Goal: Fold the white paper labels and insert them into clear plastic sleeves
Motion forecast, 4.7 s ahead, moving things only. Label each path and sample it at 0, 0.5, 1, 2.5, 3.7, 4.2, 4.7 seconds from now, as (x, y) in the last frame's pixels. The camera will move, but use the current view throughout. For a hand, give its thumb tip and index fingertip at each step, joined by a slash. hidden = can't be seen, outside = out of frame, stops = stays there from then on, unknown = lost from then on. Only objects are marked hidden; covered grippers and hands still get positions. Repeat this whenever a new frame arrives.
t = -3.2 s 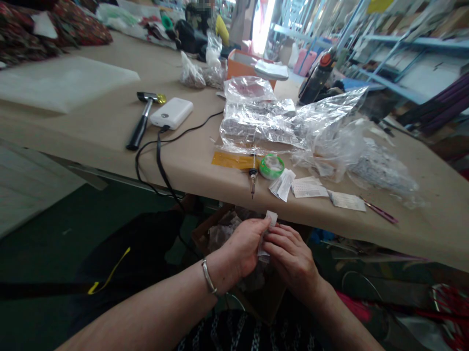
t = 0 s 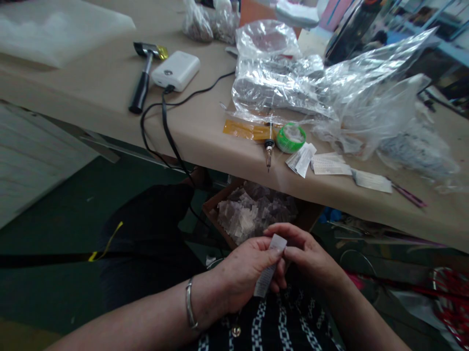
white paper labels: (270, 266) (274, 271) (258, 225) (263, 197) (266, 174) hidden hidden
left hand: (288, 248)/(287, 267) (294, 253)/(293, 266) (265, 212)/(271, 210) (271, 199)/(276, 205) (263, 171)/(267, 179) (253, 180)/(255, 177) (275, 192)/(277, 200)
right hand: (281, 251)/(271, 232) (286, 257)/(274, 246) (262, 264)/(283, 212) (268, 193)/(271, 198) (272, 173)/(271, 176) (296, 184)/(293, 180) (308, 182)/(303, 180)

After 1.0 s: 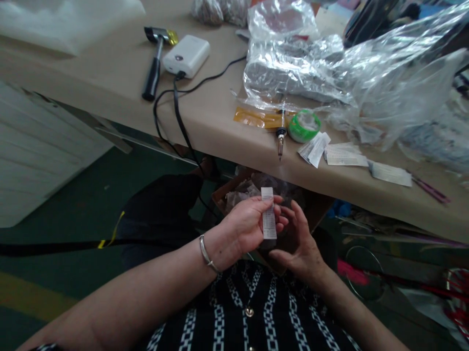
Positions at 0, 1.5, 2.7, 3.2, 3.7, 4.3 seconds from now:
white paper labels: (268, 214) (274, 185) (277, 163) hidden hidden hidden
white paper labels: hidden hidden hidden hidden (321, 149) (281, 197)
left hand: (275, 201)/(281, 199) (283, 187)/(287, 193) (275, 159)/(278, 168) (264, 169)/(265, 167) (286, 181)/(288, 189) (300, 186)/(294, 193)
right hand: (271, 251)/(293, 202) (280, 181)/(282, 187) (283, 162)/(282, 165) (308, 173)/(305, 169) (321, 172)/(316, 169) (304, 136)/(304, 120)

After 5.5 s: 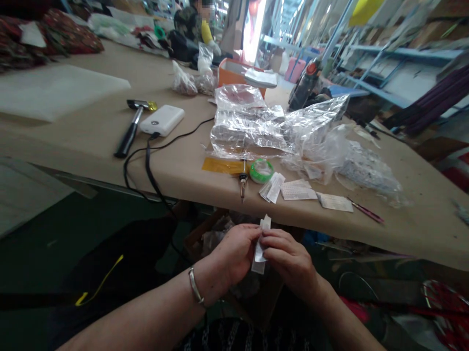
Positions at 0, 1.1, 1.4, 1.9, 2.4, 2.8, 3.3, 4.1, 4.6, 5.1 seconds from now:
white paper labels: (261, 246) (258, 248) (259, 249) (254, 249) (252, 248) (252, 250) (248, 262) (242, 261) (237, 257) (238, 225)
left hand: (272, 233)/(272, 233) (266, 233)/(268, 234) (267, 234)/(268, 235) (264, 235)/(264, 233) (260, 230)/(259, 233) (261, 233)/(266, 237) (265, 243)/(266, 254) (261, 245)/(259, 253) (254, 237)/(253, 247) (245, 224)/(246, 239)
right hand: (272, 255)/(264, 257) (318, 220)/(332, 203) (333, 220)/(330, 217) (262, 261)/(254, 261) (257, 261)/(251, 261) (266, 242)/(267, 233) (257, 239)/(257, 235) (252, 246)/(248, 226) (253, 235)/(251, 220) (242, 221)/(245, 225)

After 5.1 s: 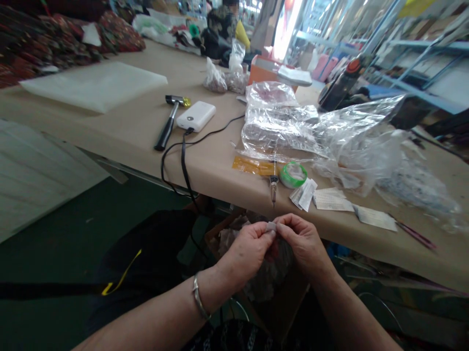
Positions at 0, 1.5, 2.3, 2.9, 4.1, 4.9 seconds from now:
white paper labels: (270, 229) (272, 210) hidden hidden hidden hidden
white paper labels: hidden hidden (311, 198) (288, 240) (295, 248) (298, 252)
left hand: (278, 229)/(280, 246) (272, 209)/(275, 219) (284, 228)/(286, 235) (300, 229)/(301, 232) (307, 236)/(312, 239) (307, 240)/(312, 242)
right hand: (276, 226)/(278, 231) (277, 211)/(276, 212) (316, 219)/(309, 213) (320, 220)/(324, 202) (333, 247)/(342, 226) (320, 260)/(312, 256)

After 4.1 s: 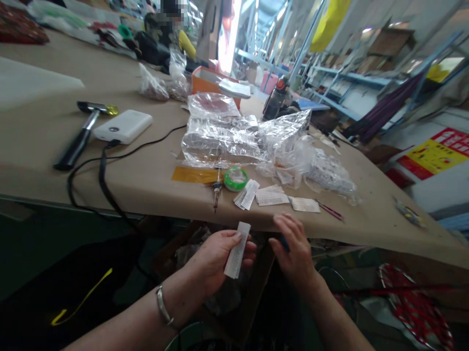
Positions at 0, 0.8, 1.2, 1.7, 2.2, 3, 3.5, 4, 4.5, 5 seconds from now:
white paper labels: (237, 251) (239, 254) (233, 252) (232, 249) (229, 251) (232, 263) (230, 275) (227, 273) (223, 270) (218, 239)
left hand: (248, 236)/(252, 238) (249, 240)/(253, 240) (240, 238)/(242, 238) (239, 238)/(241, 239) (237, 239)/(235, 240) (240, 242)/(247, 249) (245, 256)/(245, 267) (242, 255)/(244, 262) (236, 249)/(238, 260) (223, 239)/(228, 249)
right hand: (271, 240)/(274, 219) (257, 256)/(249, 253) (242, 265)/(232, 264) (239, 263)/(229, 263) (233, 273)/(222, 273) (246, 251)/(244, 235) (239, 257)/(233, 240) (236, 254)/(231, 240) (235, 249)/(235, 246) (222, 234)/(224, 239)

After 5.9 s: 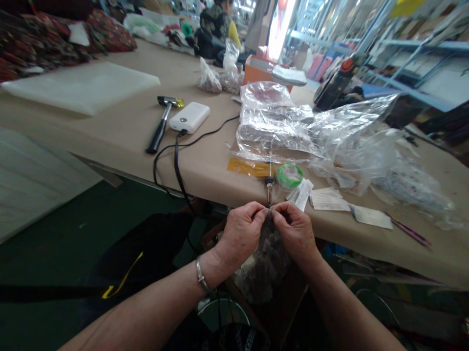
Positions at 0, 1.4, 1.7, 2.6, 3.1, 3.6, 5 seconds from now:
white paper labels: hidden (306, 199) (294, 237) (297, 244) (290, 249) (291, 252) (288, 258)
left hand: (267, 211)/(270, 219) (283, 229)/(285, 237) (303, 225)/(305, 231) (307, 235)/(310, 236) (302, 234)/(307, 235) (303, 237)/(304, 240) (298, 240)/(305, 245)
right hand: (273, 214)/(272, 215) (313, 220)/(305, 215) (301, 255)/(294, 253) (304, 259)/(295, 257) (327, 247)/(331, 227) (371, 239)/(364, 228) (307, 262)/(305, 246)

